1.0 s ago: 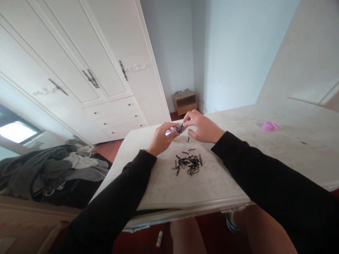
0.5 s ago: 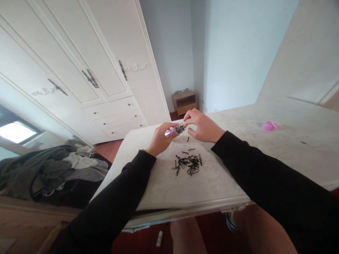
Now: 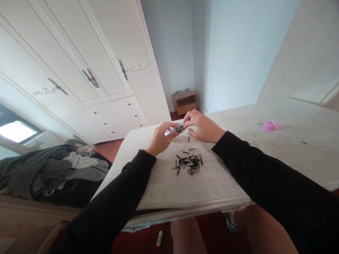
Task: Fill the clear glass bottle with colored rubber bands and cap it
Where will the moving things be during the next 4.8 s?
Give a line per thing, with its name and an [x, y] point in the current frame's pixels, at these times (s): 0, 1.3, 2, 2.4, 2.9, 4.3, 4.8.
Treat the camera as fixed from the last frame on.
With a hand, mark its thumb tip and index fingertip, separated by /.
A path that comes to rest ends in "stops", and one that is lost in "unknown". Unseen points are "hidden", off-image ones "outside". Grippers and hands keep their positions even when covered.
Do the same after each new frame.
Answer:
black rubber band: [189, 139] [189, 139] [189, 139] [189, 139] [187, 141] [183, 146] [185, 143]
left hand: [179, 132]/[179, 126] [182, 135]/[182, 130] [180, 133]/[182, 128] [175, 129]/[175, 121] [173, 128]/[174, 121] [176, 129]/[176, 122] [176, 130]/[177, 122]
right hand: [189, 129]/[184, 132] [189, 138]/[180, 138] [187, 138]/[179, 137] [193, 127]/[188, 129] [191, 140]/[191, 142] [186, 146]/[185, 148] [188, 142]/[188, 144]

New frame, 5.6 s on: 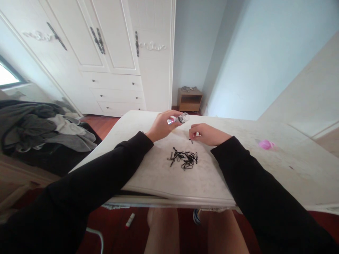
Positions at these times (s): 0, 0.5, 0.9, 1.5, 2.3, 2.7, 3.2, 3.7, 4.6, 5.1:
black rubber band: [190, 139] [190, 141] [191, 134] [190, 138] [193, 126] [190, 122] hidden hidden hidden hidden
left hand: [180, 123]/[183, 116] [180, 123]/[184, 116] [179, 123]/[182, 115] [180, 123]/[183, 116] [180, 123]/[183, 117] [184, 127]/[188, 122] [183, 126]/[187, 118] [185, 125]/[187, 118] [176, 118]/[178, 111] [177, 119]/[179, 111]
right hand: [194, 138]/[193, 141] [194, 140]/[192, 141] [196, 134]/[193, 136] [195, 140]/[191, 139] [195, 128]/[195, 129] [190, 123]/[191, 123] [189, 122]/[186, 126] [183, 124]/[181, 125] [180, 147]/[179, 149] [183, 156]/[179, 155]

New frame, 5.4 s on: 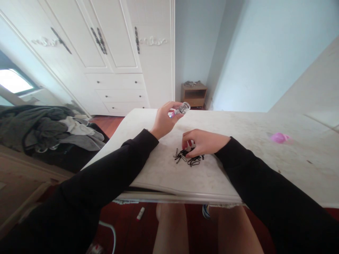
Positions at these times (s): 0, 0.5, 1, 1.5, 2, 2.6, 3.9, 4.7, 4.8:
small clear bottle with colorful label: [180, 111] [180, 110] [184, 119] [184, 119] [185, 118] [186, 118] [182, 112] stops
bunch of black rubber bands: [184, 152] [185, 137] [195, 117] [191, 117] [190, 116] hidden hidden hidden hidden
left hand: [181, 114]/[183, 106] [181, 114]/[183, 107] [187, 121]/[191, 115] [189, 123]/[193, 115] [188, 121]/[191, 112] [189, 119]/[191, 111] [182, 115]/[185, 107] stops
right hand: [187, 156]/[185, 152] [188, 139]/[189, 139] [196, 119]/[197, 121] [191, 115]/[194, 120] [196, 116]/[193, 122] [193, 115]/[190, 117] [183, 152]/[179, 156] [188, 154]/[187, 155] [187, 155]/[187, 157]

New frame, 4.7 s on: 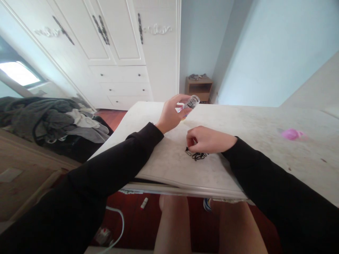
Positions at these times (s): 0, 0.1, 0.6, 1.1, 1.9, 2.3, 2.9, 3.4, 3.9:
bunch of black rubber bands: [188, 150] [187, 150] [185, 152] [188, 133] [175, 132] [199, 103] [198, 109] hidden hidden
left hand: [188, 108]/[191, 100] [188, 108]/[191, 100] [189, 108]/[192, 100] [187, 109]/[191, 101] [185, 105]/[188, 97] [187, 110]/[190, 103] [192, 115]/[195, 106] [193, 115]/[196, 107] [191, 112]/[193, 103]
right hand: [193, 148]/[191, 150] [192, 149]/[191, 151] [191, 153]/[190, 154] [192, 135]/[190, 136] [178, 132]/[176, 134] [201, 106]/[200, 108] [198, 106]/[198, 112] [194, 113]/[189, 117] [207, 101]/[203, 107]

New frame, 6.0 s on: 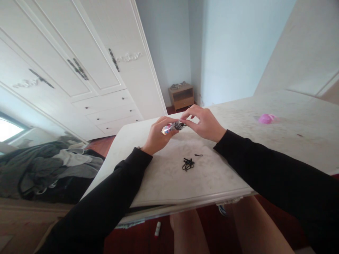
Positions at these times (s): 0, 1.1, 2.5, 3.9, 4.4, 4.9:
bunch of black rubber bands: [188, 164] [188, 164] [188, 164] [188, 164] [181, 156] [180, 124]
left hand: [178, 130]/[179, 122] [174, 126]/[174, 118] [180, 134]/[181, 122] [176, 129]/[175, 116] [175, 129]/[176, 117] [177, 132]/[179, 121]
right hand: [182, 120]/[182, 122] [189, 120]/[184, 119] [180, 123]/[183, 127] [192, 173]/[189, 162] [184, 156]/[184, 157] [179, 123]/[182, 125]

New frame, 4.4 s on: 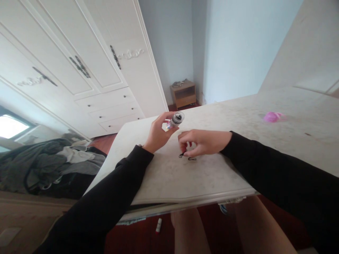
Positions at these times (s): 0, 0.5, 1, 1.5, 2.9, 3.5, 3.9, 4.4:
bunch of black rubber bands: [182, 154] [182, 122] [184, 122] hidden hidden hidden hidden hidden
black rubber band: [201, 154] [201, 154] [201, 154] [201, 154] [188, 157] [185, 116] hidden hidden
black rubber band: [192, 159] [192, 159] [192, 159] [192, 159] [190, 161] [185, 117] hidden hidden
right hand: [186, 154]/[186, 155] [181, 120]/[184, 122] [187, 121]/[186, 120] [188, 121]/[183, 124] [195, 162]/[194, 159] [189, 117]/[190, 118] [190, 118]/[188, 121] [189, 124]/[185, 126]

